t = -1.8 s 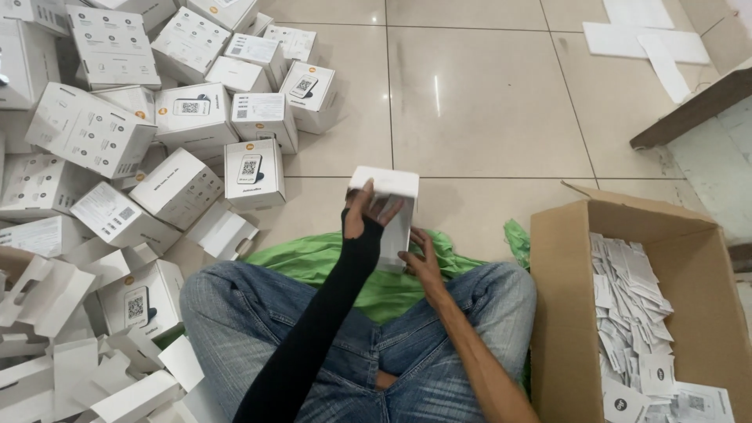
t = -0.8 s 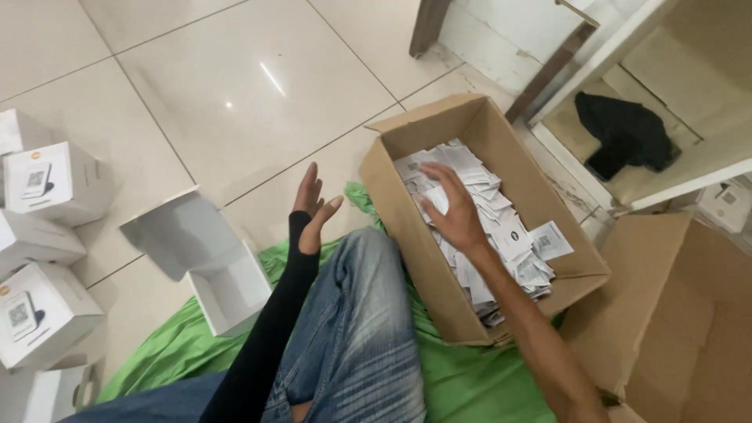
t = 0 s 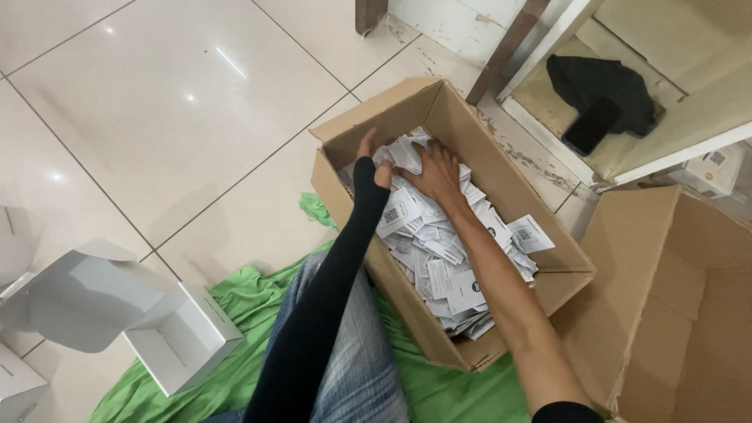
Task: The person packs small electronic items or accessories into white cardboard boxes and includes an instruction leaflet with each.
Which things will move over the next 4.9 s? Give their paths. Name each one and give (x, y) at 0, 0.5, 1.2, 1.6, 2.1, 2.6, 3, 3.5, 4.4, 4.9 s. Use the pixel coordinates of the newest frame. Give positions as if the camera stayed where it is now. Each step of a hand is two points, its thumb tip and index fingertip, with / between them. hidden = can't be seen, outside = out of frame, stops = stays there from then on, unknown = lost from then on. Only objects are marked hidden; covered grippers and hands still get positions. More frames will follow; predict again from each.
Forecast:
white instruction leaflets with round logo: hidden (436, 179) (369, 127) (371, 130) (399, 147) (399, 147) (354, 187) (243, 309) (189, 410) outside
left hand: (387, 162)/(375, 128) (422, 174)/(415, 157) (366, 138)/(365, 125) (365, 140)/(366, 127) (387, 143)/(395, 137) (395, 144)/(381, 123) (350, 189)/(348, 172) (248, 296)/(242, 281) outside outside
right hand: (394, 173)/(413, 141) (440, 186)/(443, 180) (391, 182)/(387, 167) (420, 185)/(404, 168) (418, 183)/(423, 149) (414, 240)/(405, 231) (413, 182)/(411, 179) (264, 301)/(252, 275) outside outside

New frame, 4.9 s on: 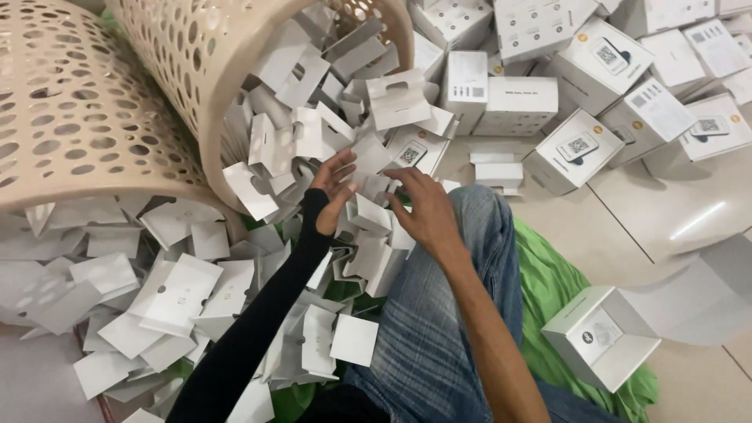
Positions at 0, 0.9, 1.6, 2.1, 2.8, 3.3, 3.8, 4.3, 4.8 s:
folded white cardboard insert: hidden (388, 162) (632, 331) (598, 331) (610, 319) stops
white cardboard insert with round hole: hidden hidden hidden hidden hidden (264, 270) (244, 266) (339, 222) (521, 264)
left hand: (355, 185)/(347, 152) (370, 194)/(369, 151) (645, 326)/(666, 312) (611, 312)/(620, 309) (443, 236)/(453, 213) (254, 250)/(255, 244) (216, 247)/(221, 240) (245, 229)/(254, 237) (476, 253)/(483, 203)
right hand: (388, 198)/(388, 173) (425, 158)/(425, 159) (690, 371)/(709, 352) (650, 364)/(651, 350) (506, 241)/(498, 225) (276, 282)/(265, 267) (257, 288)/(256, 281) (374, 233)/(373, 212) (545, 316)/(544, 307)

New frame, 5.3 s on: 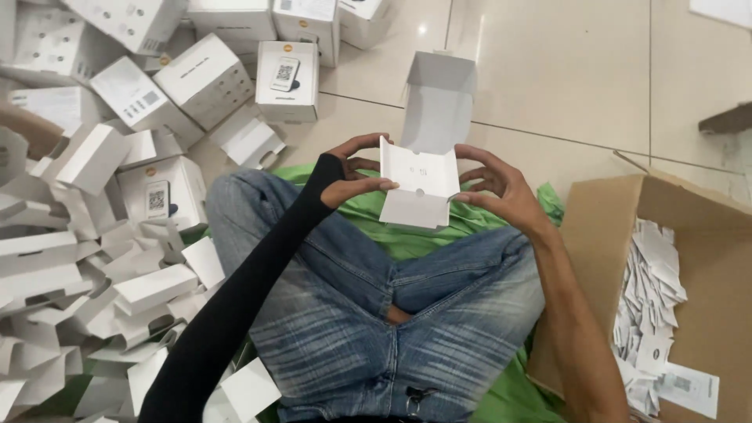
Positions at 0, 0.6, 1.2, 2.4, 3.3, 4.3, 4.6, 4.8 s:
white product box with hinged lid: (437, 123) (437, 123) (440, 143) (427, 176) (422, 185) stops
left hand: (387, 185)/(386, 136) (404, 193)/(403, 149) (423, 140)/(400, 108) (397, 160)/(391, 149) (390, 209)/(389, 198) (393, 210)/(384, 203) stops
right hand: (459, 201)/(460, 145) (452, 199)/(453, 157) (453, 148)/(469, 126) (456, 166)/(466, 149) (437, 215)/(445, 205) (433, 224)/(445, 213) stops

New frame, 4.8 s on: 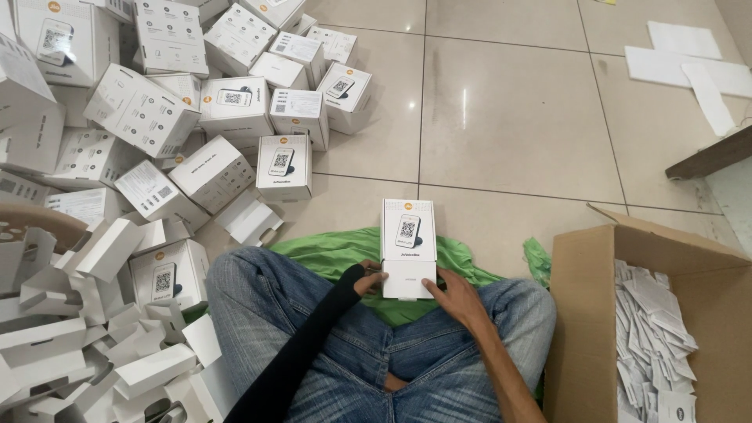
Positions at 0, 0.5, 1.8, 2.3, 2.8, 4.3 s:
white product box with hinged lid: (409, 248) (410, 236) outside stops
white product box with hinged lid: (159, 197) (159, 197) (159, 197) (159, 197) (159, 197) (218, 184)
left hand: (385, 272)/(380, 267) (392, 250)/(380, 229) (429, 254)/(434, 201) (328, 249)/(315, 196) (180, 190)/(141, 180) (219, 196)/(193, 179)
right hand: (424, 280)/(435, 269) (432, 255)/(442, 227) (423, 263)/(430, 218) (358, 252)/(357, 216) (189, 214)/(186, 179) (247, 207)/(250, 187)

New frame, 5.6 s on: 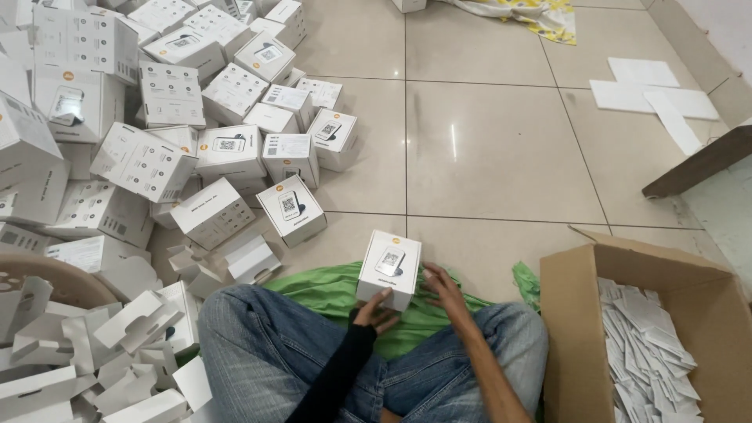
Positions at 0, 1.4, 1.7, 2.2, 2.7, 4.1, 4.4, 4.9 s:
white product box with hinged lid: (389, 270) (397, 269) (386, 253) stops
white instruction leaflets with QR code: hidden hidden hidden hidden (652, 262) (645, 248) (601, 240) (615, 243)
left hand: (386, 294)/(378, 292) (414, 249)/(391, 207) (484, 262)/(479, 215) (630, 281)/(641, 241) (640, 266)/(644, 231) (637, 240)/(636, 238) (592, 238)/(586, 232) (602, 236)/(605, 232)
right hand: (430, 270)/(427, 261) (425, 307)/(438, 273) (546, 307)/(558, 280) (653, 302)/(665, 287) (646, 290)/(657, 273) (581, 309)/(579, 297) (570, 317)/(563, 302) (642, 266)/(648, 254)

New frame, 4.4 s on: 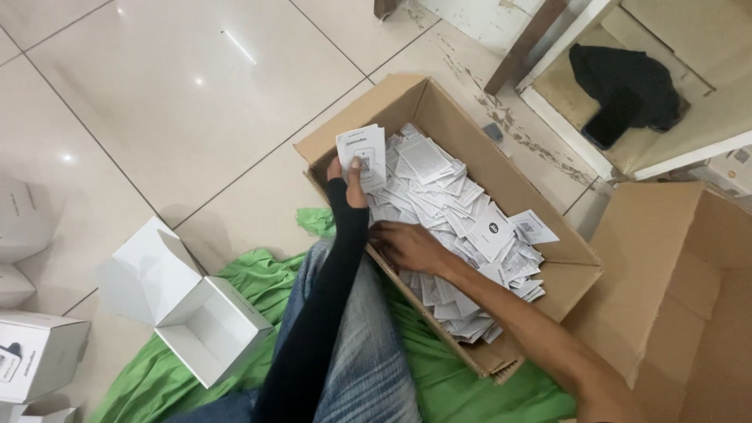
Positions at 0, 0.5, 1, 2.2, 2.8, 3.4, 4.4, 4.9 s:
white instruction leaflets with QR code: (362, 157) (370, 158) (350, 221) (242, 364) (242, 364) (242, 364) (242, 364) hidden
folded white cardboard insert: hidden hidden hidden outside outside outside (219, 348) (197, 414)
left hand: (355, 161)/(351, 155) (356, 158)/(359, 150) (347, 217)/(341, 200) outside outside outside (209, 359)/(198, 353) outside
right hand: (384, 243)/(372, 233) (409, 151)/(407, 138) (359, 225)/(355, 198) (117, 412)/(92, 390) outside outside (230, 341)/(221, 335) outside

